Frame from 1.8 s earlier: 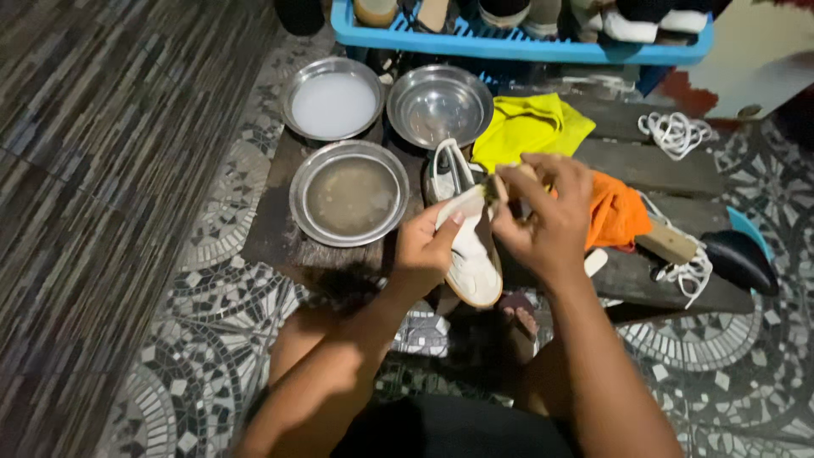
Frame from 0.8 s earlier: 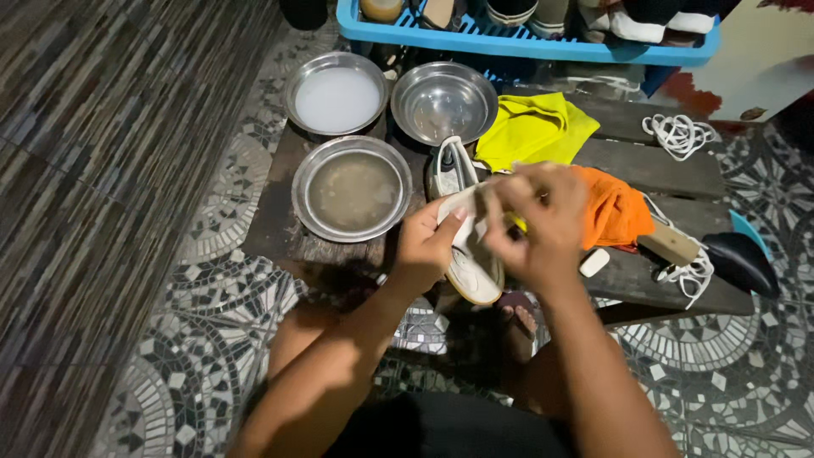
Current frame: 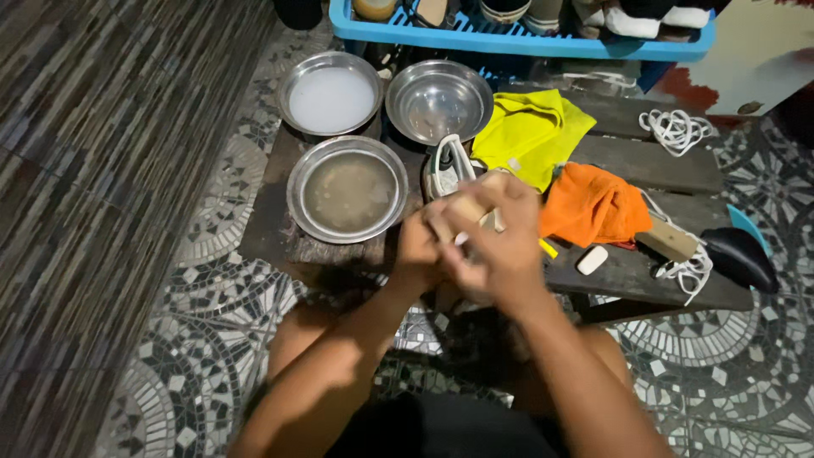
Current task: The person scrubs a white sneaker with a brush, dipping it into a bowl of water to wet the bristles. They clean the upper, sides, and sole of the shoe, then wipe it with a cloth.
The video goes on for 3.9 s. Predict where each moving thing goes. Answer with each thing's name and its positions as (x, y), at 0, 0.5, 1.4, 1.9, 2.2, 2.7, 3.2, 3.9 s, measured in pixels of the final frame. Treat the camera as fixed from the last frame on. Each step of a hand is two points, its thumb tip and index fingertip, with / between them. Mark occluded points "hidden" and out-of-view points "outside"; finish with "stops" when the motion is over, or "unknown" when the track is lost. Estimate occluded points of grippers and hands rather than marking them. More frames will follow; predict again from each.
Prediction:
small wooden scrub brush: (452, 216) (500, 195) (472, 211) (504, 193) (538, 176) (501, 197) stops
left hand: (472, 203)/(480, 190) (471, 208)/(480, 196) (469, 236)/(469, 196) (466, 207)/(476, 192) (464, 212)/(470, 194) (466, 195)/(476, 182) (459, 197)/(468, 184) (470, 212)/(472, 192)
right hand: (450, 234)/(448, 208) (491, 208)/(497, 179) (463, 234)/(466, 207) (493, 213)/(504, 183) (526, 196)/(540, 169) (491, 206)/(506, 179) (510, 204)/(515, 183) (496, 205)/(508, 179)

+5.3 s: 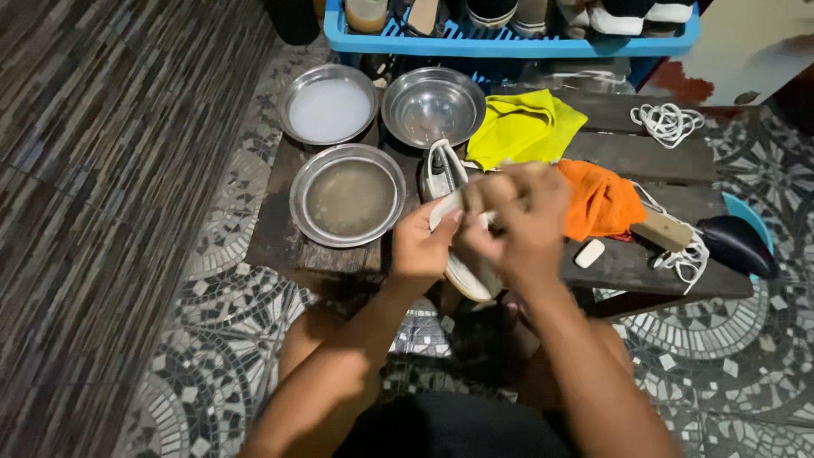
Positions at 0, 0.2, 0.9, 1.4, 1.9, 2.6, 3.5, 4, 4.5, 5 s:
small wooden scrub brush: (480, 197) (452, 223) (525, 183) (468, 217) (509, 187) (470, 212) (469, 212) (487, 194) (474, 214) (493, 194)
right hand: (465, 224)/(477, 196) (448, 238)/(455, 209) (520, 198)/(535, 170) (473, 219)/(483, 196) (502, 200)/(515, 175) (474, 216)/(487, 192) (469, 219)/(474, 193) (478, 209)/(488, 185) (478, 218)/(483, 192) (487, 204)/(497, 180)

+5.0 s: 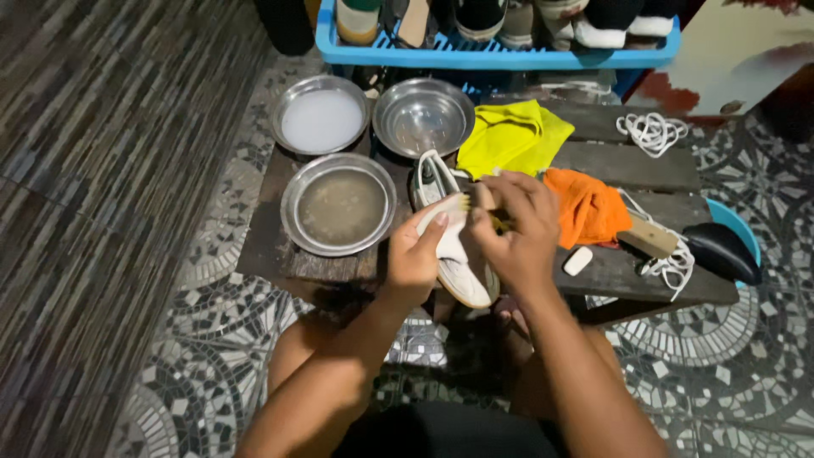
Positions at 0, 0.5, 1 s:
small wooden scrub brush: (481, 198) (502, 188) (467, 207)
right hand: (475, 208)/(485, 185) (503, 201)/(512, 176) (469, 212)/(479, 188)

